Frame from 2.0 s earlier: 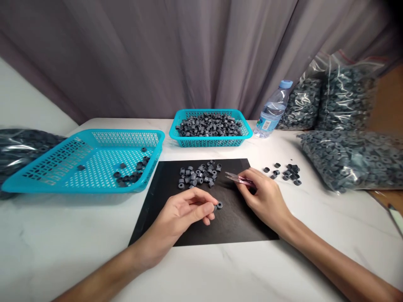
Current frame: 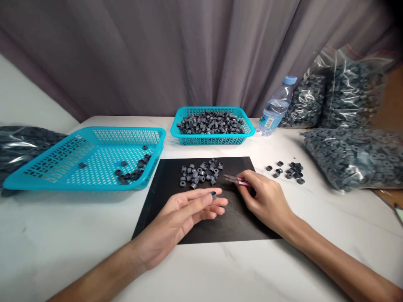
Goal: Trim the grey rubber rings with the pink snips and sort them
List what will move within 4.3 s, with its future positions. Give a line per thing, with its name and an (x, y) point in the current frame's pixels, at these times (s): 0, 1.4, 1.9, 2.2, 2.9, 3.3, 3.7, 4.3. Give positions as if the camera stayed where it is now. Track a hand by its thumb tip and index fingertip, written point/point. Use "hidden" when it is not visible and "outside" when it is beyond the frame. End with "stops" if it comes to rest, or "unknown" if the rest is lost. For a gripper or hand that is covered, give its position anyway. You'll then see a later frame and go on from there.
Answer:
pink snips: (238, 180) (239, 193) (240, 194) (240, 194) (227, 194) stops
grey rubber ring: (214, 195) (221, 209) (221, 209) (221, 209) (210, 196) (212, 196) (212, 198) (212, 199)
left hand: (214, 193)/(222, 191) (221, 200)/(236, 214) (220, 201)/(229, 213) (222, 204)/(219, 210) (210, 191)/(206, 199) (209, 192)/(208, 195) (209, 195)/(213, 196) (211, 196)/(214, 196)
right hand: (241, 183)/(239, 187) (225, 201)/(229, 210) (225, 204)/(229, 213) (224, 204)/(226, 213) (235, 200)/(230, 188) stops

